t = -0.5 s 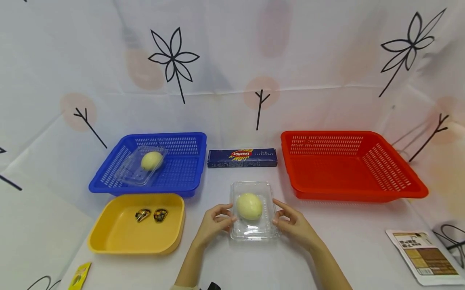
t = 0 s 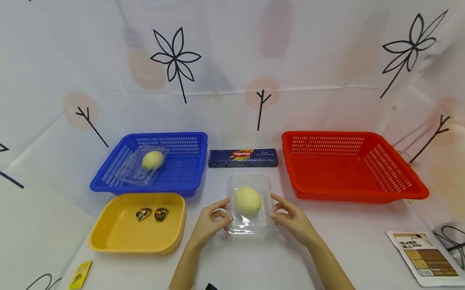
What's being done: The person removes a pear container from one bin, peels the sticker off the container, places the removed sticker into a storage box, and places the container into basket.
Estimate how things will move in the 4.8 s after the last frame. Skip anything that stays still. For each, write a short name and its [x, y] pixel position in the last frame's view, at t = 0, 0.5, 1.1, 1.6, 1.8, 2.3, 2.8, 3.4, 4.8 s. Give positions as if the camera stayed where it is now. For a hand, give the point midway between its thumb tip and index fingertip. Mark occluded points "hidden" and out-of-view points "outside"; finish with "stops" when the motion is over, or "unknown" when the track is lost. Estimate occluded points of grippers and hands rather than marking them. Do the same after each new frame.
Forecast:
clear plastic container with pear: [251, 205] [236, 184] [210, 168] [194, 159] [189, 155] [182, 152] [180, 160] stops
left hand: [237, 211] [220, 192] [193, 176] [178, 168] [173, 166] [166, 164] stops
right hand: [278, 206] [263, 188] [235, 175] [219, 166] [214, 163] [204, 158] [200, 168] [196, 166] [187, 166]

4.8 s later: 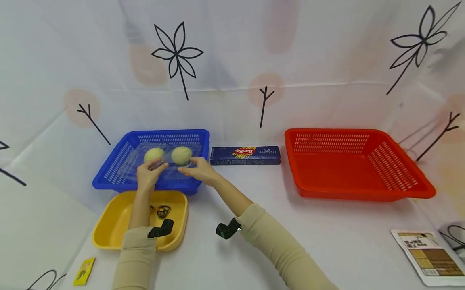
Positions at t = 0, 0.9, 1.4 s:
right hand: [189, 164] [187, 172] [197, 174]

